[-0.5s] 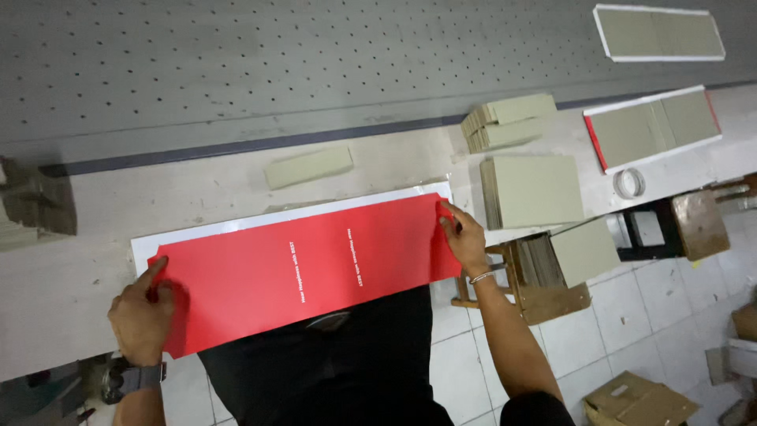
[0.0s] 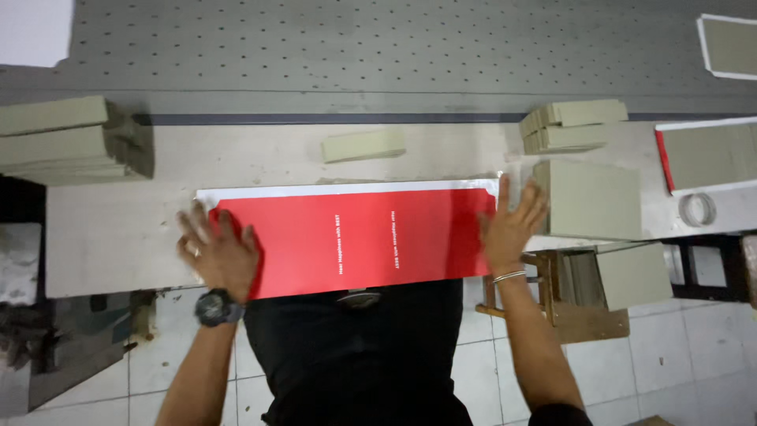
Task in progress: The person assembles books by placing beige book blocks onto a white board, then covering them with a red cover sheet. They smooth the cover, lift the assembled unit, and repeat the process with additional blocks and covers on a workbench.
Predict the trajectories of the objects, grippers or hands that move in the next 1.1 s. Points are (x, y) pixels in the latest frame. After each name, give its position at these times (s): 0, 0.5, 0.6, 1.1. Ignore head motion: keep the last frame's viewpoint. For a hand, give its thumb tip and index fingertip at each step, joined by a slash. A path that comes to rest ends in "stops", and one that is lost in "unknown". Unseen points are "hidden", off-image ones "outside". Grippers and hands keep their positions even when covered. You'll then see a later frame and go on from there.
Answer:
right hand: (469, 210)/(499, 176) (303, 247)/(320, 209) (369, 237)/(382, 203) (338, 231)/(362, 196)

